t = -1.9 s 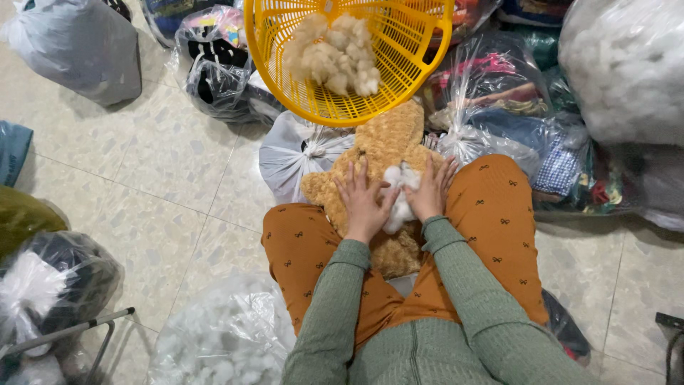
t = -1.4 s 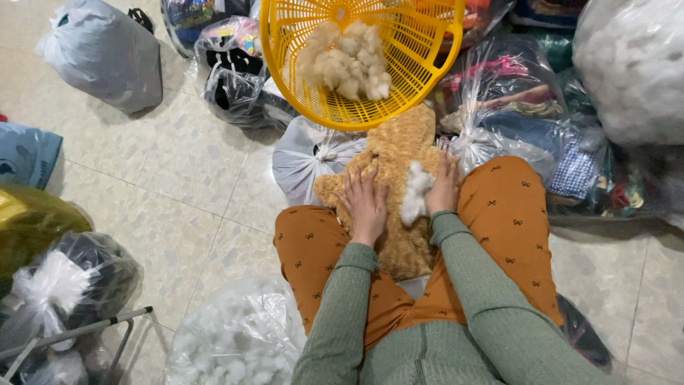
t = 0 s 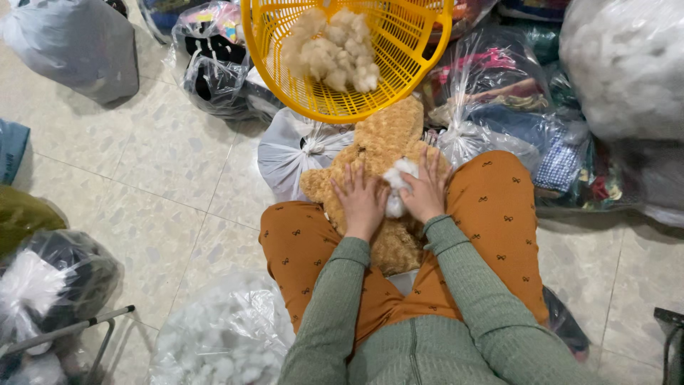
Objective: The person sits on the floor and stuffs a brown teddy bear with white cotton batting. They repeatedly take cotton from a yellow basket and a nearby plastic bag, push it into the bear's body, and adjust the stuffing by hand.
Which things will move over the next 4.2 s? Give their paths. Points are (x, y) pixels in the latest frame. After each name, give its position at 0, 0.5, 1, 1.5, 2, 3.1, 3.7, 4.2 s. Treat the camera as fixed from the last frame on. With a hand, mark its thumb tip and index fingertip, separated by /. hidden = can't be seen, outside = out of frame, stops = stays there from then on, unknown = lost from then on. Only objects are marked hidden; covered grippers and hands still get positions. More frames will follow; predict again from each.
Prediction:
right hand: (401, 187)/(399, 174) (396, 184)/(395, 177) (411, 185)/(403, 169) (402, 188)/(404, 142) (410, 183)/(430, 131) (409, 193)/(431, 133) (405, 205)/(410, 158) (398, 193)/(432, 147)

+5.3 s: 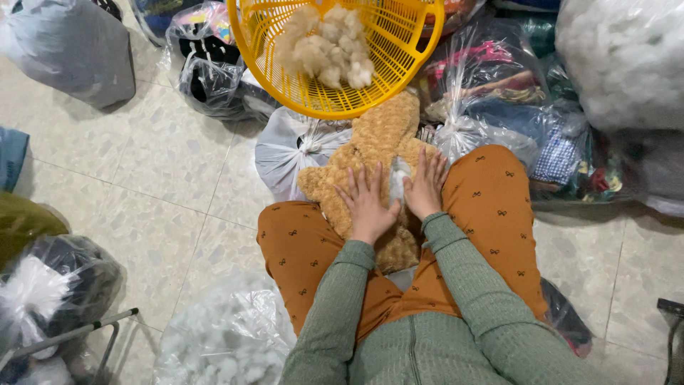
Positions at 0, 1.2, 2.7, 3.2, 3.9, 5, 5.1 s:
brown teddy bear: (379, 180) (382, 182) (382, 170) (384, 171) (382, 161) (378, 144) (376, 149)
left hand: (395, 203)/(375, 165) (379, 185)/(367, 164) (374, 176)/(356, 159) (372, 147)/(357, 126) (338, 103)/(324, 79) (335, 93)/(332, 70) (336, 98)/(335, 75)
right hand: (405, 178)/(426, 147) (398, 176)/(408, 155) (398, 148)/(393, 113) (384, 155)/(382, 119) (383, 157)/(382, 127) (371, 146)/(375, 105) (374, 143)/(379, 103)

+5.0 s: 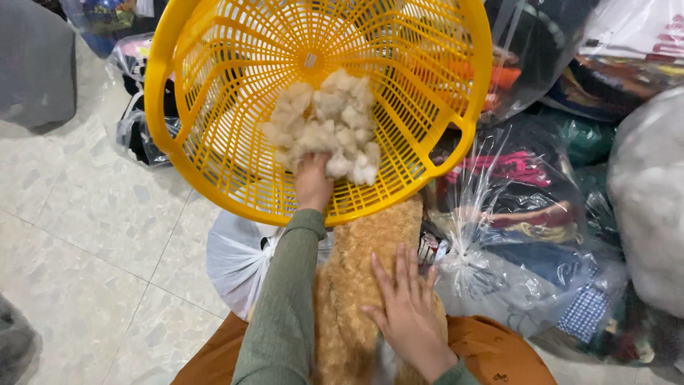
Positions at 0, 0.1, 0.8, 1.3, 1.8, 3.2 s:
brown teddy bear: (370, 310) (367, 313) (362, 325) (364, 360) (369, 349) (374, 349)
white cotton clump: (317, 153) (319, 167) (361, 319) (391, 378) (387, 357) (389, 349)
left hand: (329, 181)/(328, 155) (328, 194)/(331, 168) (354, 357)/(366, 329) outside/(393, 384) outside/(389, 371) outside/(385, 360)
right hand: (361, 305)/(373, 252) (366, 299)/(379, 248) (394, 294)/(389, 244) outside/(412, 355) (406, 377)/(397, 336) (387, 380)/(384, 347)

